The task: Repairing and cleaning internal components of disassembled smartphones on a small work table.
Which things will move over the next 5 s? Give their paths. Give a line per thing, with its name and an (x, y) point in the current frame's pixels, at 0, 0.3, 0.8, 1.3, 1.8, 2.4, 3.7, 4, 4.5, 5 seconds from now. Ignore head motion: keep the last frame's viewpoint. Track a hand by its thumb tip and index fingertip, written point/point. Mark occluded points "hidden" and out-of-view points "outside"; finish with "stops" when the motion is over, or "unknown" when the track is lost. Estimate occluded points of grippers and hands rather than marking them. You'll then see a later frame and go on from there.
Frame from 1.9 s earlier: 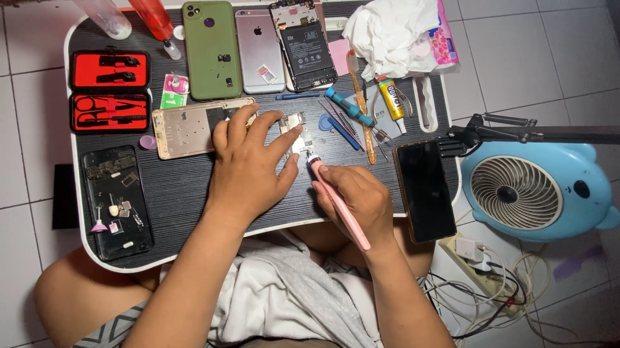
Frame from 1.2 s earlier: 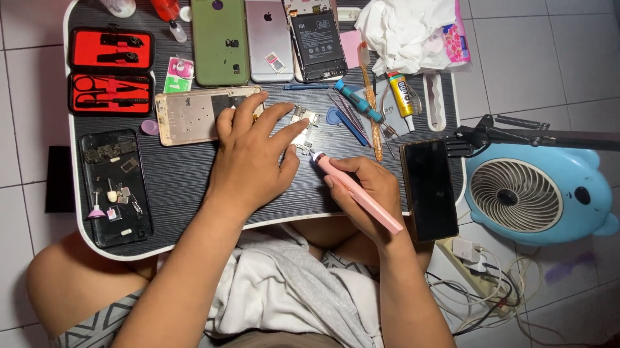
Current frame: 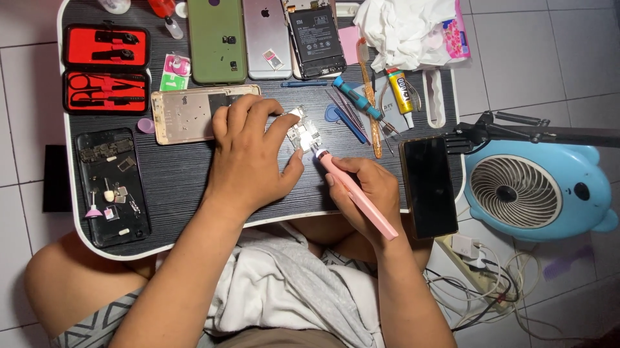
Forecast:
pink rotary pen tool: (356, 193) (370, 188) (380, 169) (378, 168) (375, 188) (360, 189) stops
right hand: (329, 179)/(333, 164) (336, 165)/(338, 147) (339, 141)/(337, 143) (335, 142)/(335, 145) (336, 167)/(343, 149) (344, 177)/(343, 160) stops

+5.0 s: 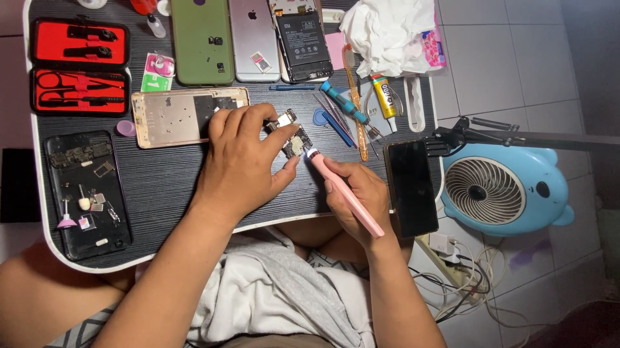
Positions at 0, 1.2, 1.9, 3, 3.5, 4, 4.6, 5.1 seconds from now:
pink rotary pen tool: (344, 191) (352, 183) (350, 185) (351, 187) (359, 192) (343, 196) (335, 195) (336, 194)
left hand: (296, 153)/(293, 128) (297, 155)/(293, 130) (298, 153)/(293, 130) (298, 152)/(293, 130) (284, 153)/(295, 134) (268, 139)/(286, 130) (281, 158)/(284, 128) (283, 157)/(284, 129)
right hand: (330, 182)/(328, 165) (335, 172)/(329, 155) (334, 174)/(329, 158) (334, 174)/(329, 158) (343, 179)/(336, 164) (328, 191)/(325, 174) (319, 191)/(319, 174) (320, 190)/(320, 173)

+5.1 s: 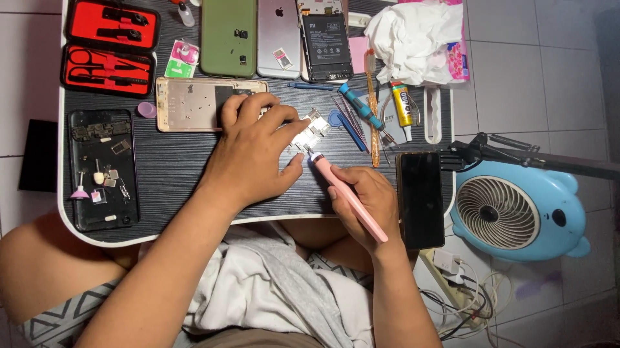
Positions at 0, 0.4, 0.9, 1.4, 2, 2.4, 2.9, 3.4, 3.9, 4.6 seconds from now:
pink rotary pen tool: (348, 196) (349, 195) (382, 195) (359, 213) (295, 198) (248, 221) (226, 225) (249, 207) (250, 227) (255, 254)
orange toothbrush: (372, 108) (372, 108) (372, 108) (372, 108) (372, 108) (378, 93) (390, 102) (410, 135) (311, 174) (352, 169)
teal precision screwdriver: (361, 106) (361, 106) (361, 106) (361, 106) (361, 106) (361, 106) (375, 122) (393, 124) stops
left hand: (299, 154)/(303, 127) (299, 156)/(301, 129) (324, 170)/(322, 177) (346, 204)/(373, 207) (289, 193)/(321, 198) (247, 219)/(269, 200) (231, 222)/(247, 199) (250, 190)/(270, 185) (251, 209)/(277, 195) (262, 235)/(290, 215)
right hand: (332, 190)/(334, 174) (332, 190)/(333, 173) (386, 199)/(371, 152) (343, 214)/(351, 168) (312, 241)/(349, 174) (377, 149)/(398, 158) (424, 147)/(419, 157) (454, 162)/(453, 192) (362, 219)/(361, 241) (379, 211)/(373, 235)

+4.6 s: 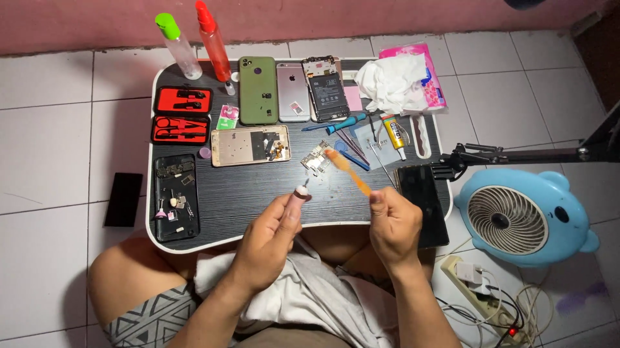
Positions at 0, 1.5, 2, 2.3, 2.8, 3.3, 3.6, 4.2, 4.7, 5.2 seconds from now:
pink rotary pen tool: (289, 213) (283, 211) (280, 212) (281, 213) (278, 213) (242, 191) (248, 160) stops
orange toothbrush: (353, 175) (315, 186) (342, 187) (329, 193) (331, 192) (340, 178) (332, 168) (333, 170) (324, 175) (346, 174)
left hand: (292, 206)/(309, 199) (281, 196)/(292, 175) (277, 197)/(290, 176) (278, 200)/(292, 180) (275, 200)/(289, 181) (276, 186)/(276, 178) (298, 181)/(309, 134) (312, 168)/(327, 107) (314, 172)/(326, 118) (324, 156)/(326, 146)
right hand: (367, 190)/(370, 213) (346, 192)/(350, 220) (362, 198)/(368, 225) (355, 201)/(360, 226) (352, 201)/(357, 227) (360, 199)/(360, 200) (353, 193)/(347, 181) (353, 187)/(345, 179) (352, 191)/(343, 183) (368, 196)/(362, 187)

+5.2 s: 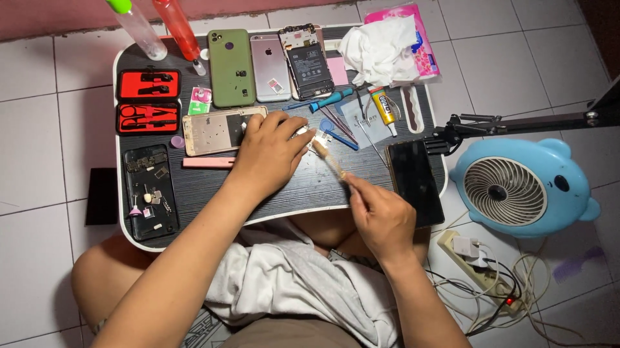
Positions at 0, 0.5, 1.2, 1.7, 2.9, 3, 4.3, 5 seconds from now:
phone circuit board with silver shields: (314, 140) (316, 146) (318, 136) (317, 101) (286, 136) (287, 140) (303, 152) (303, 152)
orange toothbrush: (333, 165) (346, 157) (367, 133) (325, 155) (326, 155) (329, 150) (309, 151) (316, 168)
clear spray bottle with green cap: (139, 28) (139, 28) (139, 28) (139, 28) (139, 28) (139, 28) (116, 27) (266, 158)
left hand: (310, 147)/(313, 136) (305, 140)/(308, 144) (304, 143)/(307, 130) (303, 106)/(303, 93) (268, 140)/(274, 126) (269, 143)/(274, 129) (116, 37)/outside (283, 168)/(285, 134)
right hand: (358, 188)/(352, 178) (361, 184)/(356, 175) (379, 164)/(376, 151) (343, 147)/(339, 141) (335, 168)/(338, 160) (341, 167)/(345, 162) (321, 183)/(322, 175) (332, 196)/(325, 185)

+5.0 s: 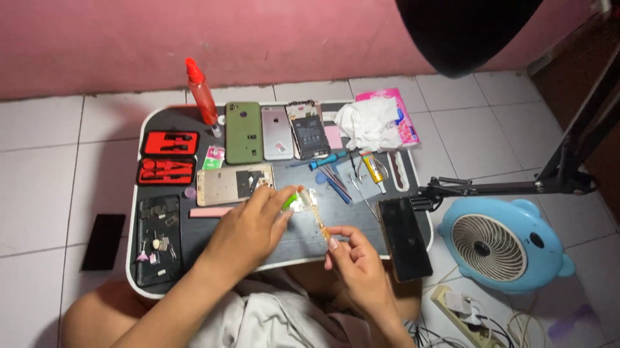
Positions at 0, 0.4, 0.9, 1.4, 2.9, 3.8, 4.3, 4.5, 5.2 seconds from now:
orange toothbrush: (319, 220) (319, 223) (312, 234) (315, 223) (338, 206) (332, 223) (324, 216) (328, 213) (332, 212)
clear spray bottle with green cap: (275, 210) (274, 205) (271, 211) (278, 220) (170, 105) (174, 97) stops
left hand: (290, 220)/(294, 190) (285, 205)/(283, 184) (282, 215)/(287, 195) (289, 223)/(294, 201) (176, 101)/(151, 67) (309, 209)/(303, 189) stops
right hand: (333, 247)/(326, 236) (333, 248)/(324, 240) (325, 251)/(316, 244) (329, 248)/(320, 240) (343, 230)/(341, 220) (344, 252)/(340, 231) (335, 243)/(331, 228) (339, 242)/(334, 229) (342, 240)/(338, 227)

